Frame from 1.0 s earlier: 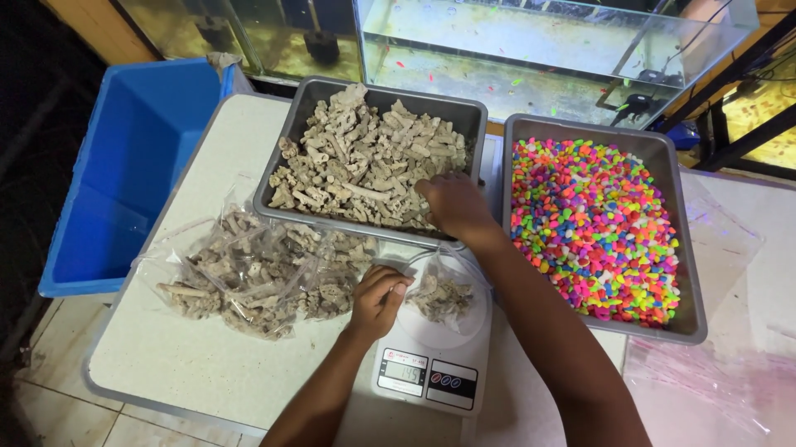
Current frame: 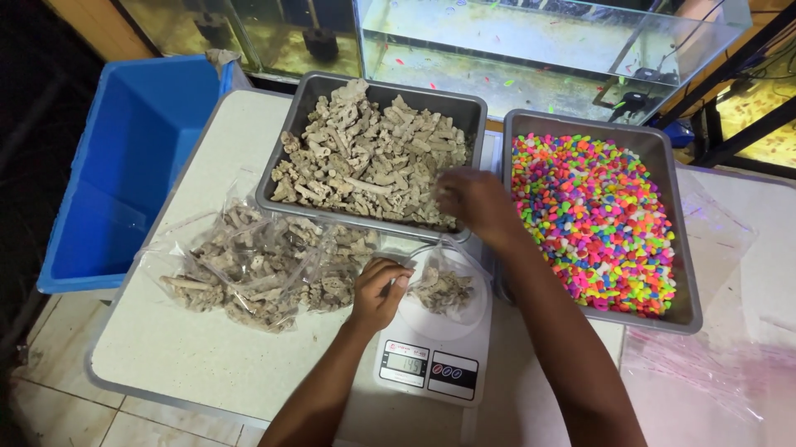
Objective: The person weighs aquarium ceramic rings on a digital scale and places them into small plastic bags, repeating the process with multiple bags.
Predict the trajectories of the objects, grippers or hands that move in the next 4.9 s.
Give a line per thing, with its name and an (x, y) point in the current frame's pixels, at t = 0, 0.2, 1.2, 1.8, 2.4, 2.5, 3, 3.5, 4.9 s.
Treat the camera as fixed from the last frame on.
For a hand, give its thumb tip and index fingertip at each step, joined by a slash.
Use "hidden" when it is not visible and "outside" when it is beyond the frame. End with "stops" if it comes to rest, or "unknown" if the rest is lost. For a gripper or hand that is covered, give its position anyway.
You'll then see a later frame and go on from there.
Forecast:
small handful of beige ceramic pieces: (442, 199) (474, 234) (453, 285) hidden hidden hidden hidden hidden hidden
left hand: (403, 277)/(414, 272) (416, 295)/(418, 276) (414, 296)/(417, 279) (415, 295)/(417, 280) (408, 289)/(407, 265) (407, 289)/(404, 265) (410, 286)/(411, 271) stops
right hand: (437, 207)/(433, 192) (469, 245)/(473, 228) (474, 291)/(475, 276) (481, 280)/(491, 261) (490, 264)/(505, 248) (491, 259)/(505, 245) (475, 249)/(481, 238) (430, 192)/(436, 176) (499, 284)/(486, 257)

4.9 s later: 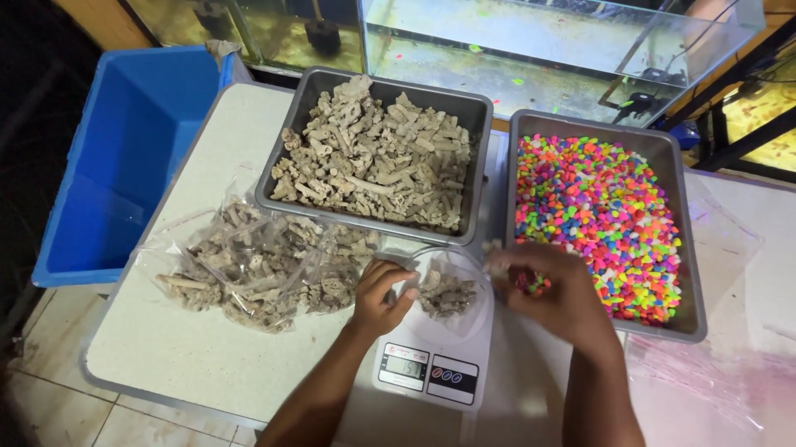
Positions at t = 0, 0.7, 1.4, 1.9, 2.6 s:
small handful of beige ceramic pieces: (495, 257) (463, 293) hidden hidden hidden
left hand: (415, 288)/(417, 276) (414, 287)/(415, 274) (409, 261)/(409, 252) (376, 191)/(380, 177) (380, 205)/(397, 207)
right hand: (500, 289)/(488, 261) (495, 296)/(492, 267) (512, 241)/(517, 235) (509, 238)/(517, 230) (511, 239)/(518, 228)

